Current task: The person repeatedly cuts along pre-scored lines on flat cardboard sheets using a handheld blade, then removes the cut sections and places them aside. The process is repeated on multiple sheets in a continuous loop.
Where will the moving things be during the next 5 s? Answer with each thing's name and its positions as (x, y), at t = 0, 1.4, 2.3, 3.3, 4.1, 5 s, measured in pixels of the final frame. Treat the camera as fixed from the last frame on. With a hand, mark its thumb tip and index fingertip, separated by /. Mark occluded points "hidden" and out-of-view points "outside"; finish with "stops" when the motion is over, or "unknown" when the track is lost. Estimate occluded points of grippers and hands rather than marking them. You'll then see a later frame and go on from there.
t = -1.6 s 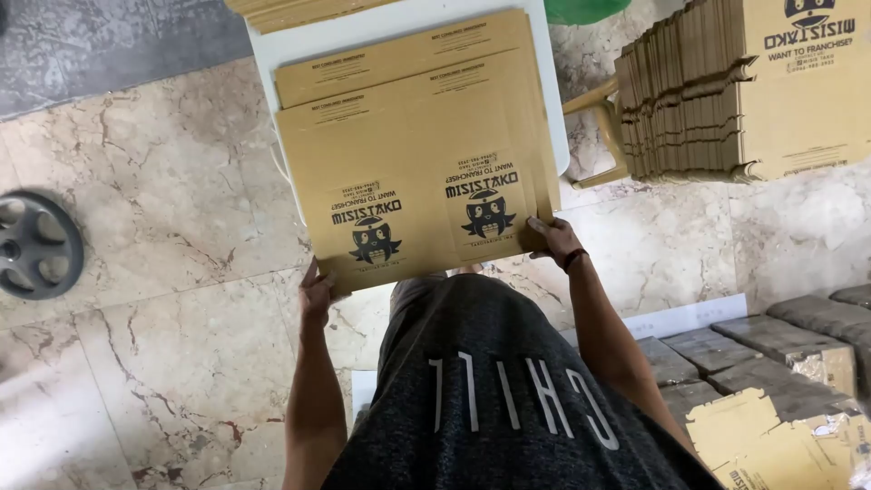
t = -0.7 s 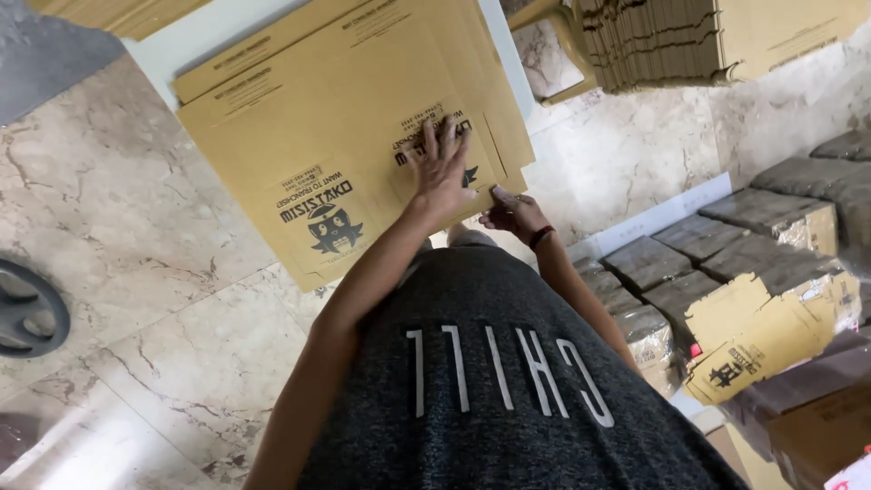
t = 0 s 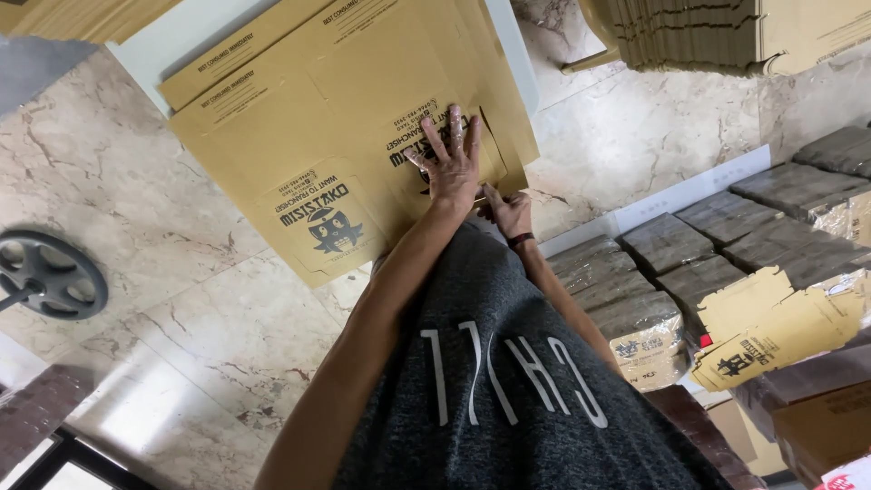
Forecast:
printed die-cut cardboard sheet: (347, 136) (327, 151) (342, 139) (336, 139) (327, 129) (337, 143)
left hand: (462, 182)/(474, 118) (462, 99)/(411, 34) (440, 119)/(425, 43) (445, 112)/(450, 72) (412, 3)/outside (430, 8)/(436, 4)
right hand: (481, 183)/(481, 209) (469, 121)/(474, 141) (481, 102)/(474, 135) (445, 56)/(480, 82) outside/(432, 23) outside/(435, 18)

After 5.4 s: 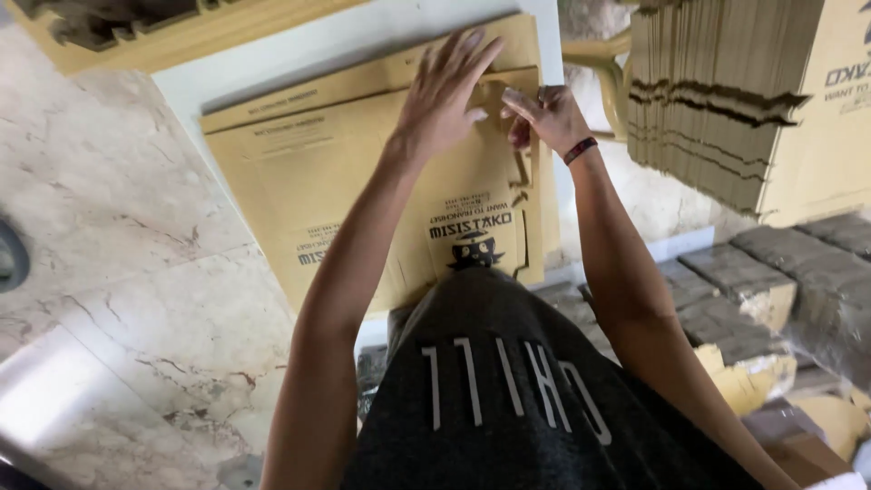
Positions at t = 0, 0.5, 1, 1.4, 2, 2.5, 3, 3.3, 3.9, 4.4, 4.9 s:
printed die-cut cardboard sheet: (388, 191) (392, 216) (390, 205) (386, 200) (397, 209) (399, 213) (385, 217) (384, 205) (396, 194) (390, 208) (384, 209)
left hand: (480, 113)/(498, 36) (433, 181)/(452, 120) (435, 197)/(452, 130) (379, 281)/(394, 247) (401, 289)/(396, 233) (367, 272)/(394, 232) (303, 270)/(271, 239) (286, 264)/(294, 264) (289, 263)/(309, 264) (284, 251)/(312, 260) (321, 247)/(324, 262)
right hand: (503, 97)/(503, 120) (467, 120)/(472, 147) (626, 135)/(625, 129) (414, 313)/(431, 295) (393, 297)/(402, 302) (354, 312)/(354, 327) (336, 320)/(341, 323) (336, 358)/(351, 353) (329, 276)/(347, 279) (267, 281)/(317, 277) (253, 257)/(322, 240)

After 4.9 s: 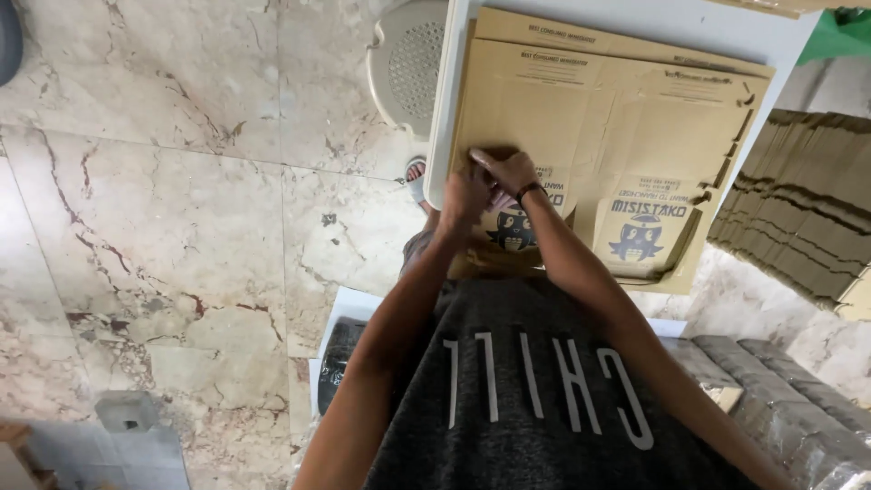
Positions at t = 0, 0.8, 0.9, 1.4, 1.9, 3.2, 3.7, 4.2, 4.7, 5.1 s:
printed die-cut cardboard sheet: (599, 166) (598, 166) (602, 157) (602, 164) (588, 160) (620, 165) (598, 146) (598, 143) (593, 143) (589, 143)
left hand: (500, 179)/(488, 196) (463, 147)/(476, 172) (468, 139)/(484, 166) (526, 141)/(534, 163) (467, 214)/(468, 203) (536, 184)/(513, 146) (566, 156)/(567, 80) (541, 153)/(559, 81) (557, 166)/(559, 96) (541, 165)/(545, 100)
right hand: (450, 157)/(490, 176) (466, 158)/(474, 197) (472, 170)/(482, 185) (461, 103)/(465, 138) (518, 153)/(515, 164) (576, 215)/(598, 239) (587, 197)/(577, 212) (576, 201)/(569, 213) (575, 189)/(556, 198) (584, 182)/(569, 203)

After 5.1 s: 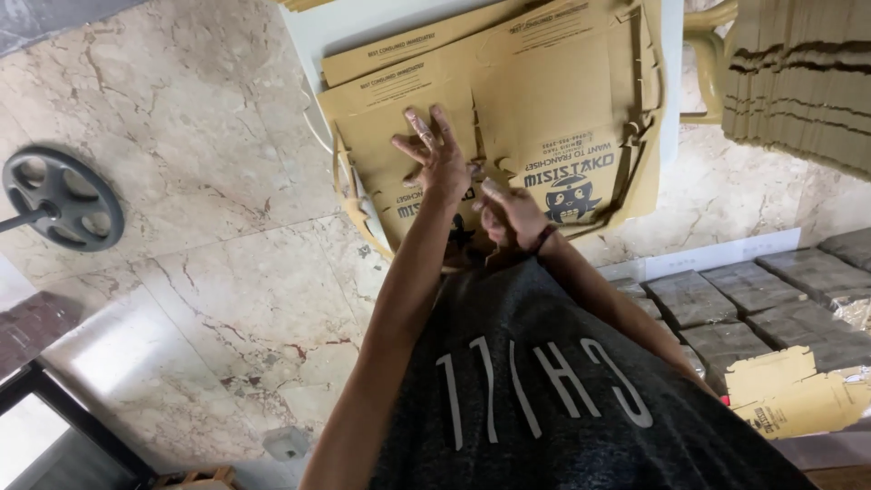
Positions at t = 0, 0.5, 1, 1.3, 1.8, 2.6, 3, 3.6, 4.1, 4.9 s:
printed die-cut cardboard sheet: (487, 136) (481, 131) (487, 141) (496, 148) (503, 148) (501, 144) stops
left hand: (467, 168)/(434, 112) (451, 177)/(433, 117) (456, 165)/(445, 157) (495, 169)/(486, 174) (518, 183)/(504, 175) (513, 179)/(508, 176) (514, 180)/(505, 176) (512, 156)/(512, 166) (505, 162)/(505, 177) (535, 142)/(532, 163)
right hand: (484, 183)/(479, 207) (496, 192)/(490, 223) (477, 209)/(493, 216) (486, 210)/(502, 227) (566, 169)/(559, 201) (537, 165)/(554, 208) (551, 158)/(554, 201) (519, 155)/(546, 162) (519, 157)/(542, 181) (488, 151)/(530, 150)

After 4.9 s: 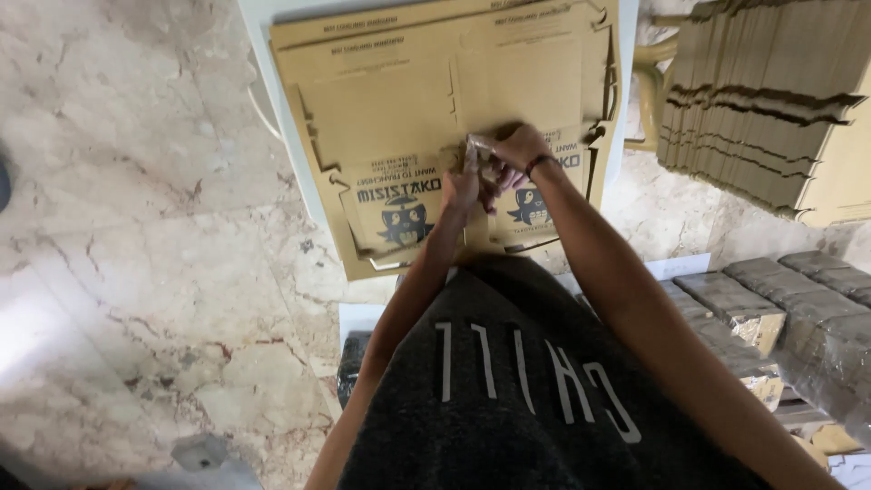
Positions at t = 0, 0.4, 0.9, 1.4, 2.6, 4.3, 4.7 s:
printed die-cut cardboard sheet: (460, 139) (462, 138) (462, 143) (458, 145) (457, 169) (460, 169) (451, 147)
left hand: (497, 144)/(491, 167) (460, 151)/(458, 152) (486, 139)/(509, 176) (510, 151)/(487, 166) (328, 154)/(329, 130) (334, 264)/(327, 253) (329, 260)/(327, 244)
right hand: (450, 147)/(490, 153) (467, 146)/(480, 143) (445, 111)/(460, 114) (469, 118)/(482, 137) (451, 269)/(473, 269) unknown

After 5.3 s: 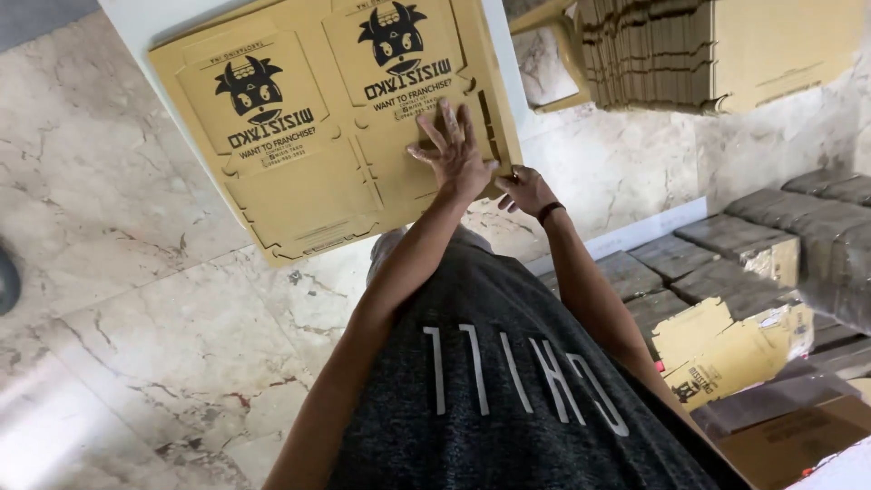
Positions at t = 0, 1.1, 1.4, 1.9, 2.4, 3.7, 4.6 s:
printed die-cut cardboard sheet: (340, 116) (345, 112) (345, 113) (355, 108) (347, 119) (354, 134) (363, 132)
left hand: (500, 163)/(460, 105) (474, 179)/(470, 113) (486, 178)/(463, 111) (487, 184)/(471, 109) (403, 181)/(451, 173) (405, 186)/(451, 165) (389, 175)/(444, 163)
right hand: (496, 181)/(495, 183) (504, 173)/(505, 176) (489, 165)/(490, 197) (492, 175)/(494, 202) (437, 198)/(432, 220) (393, 218)/(385, 231) (401, 198)/(401, 221)

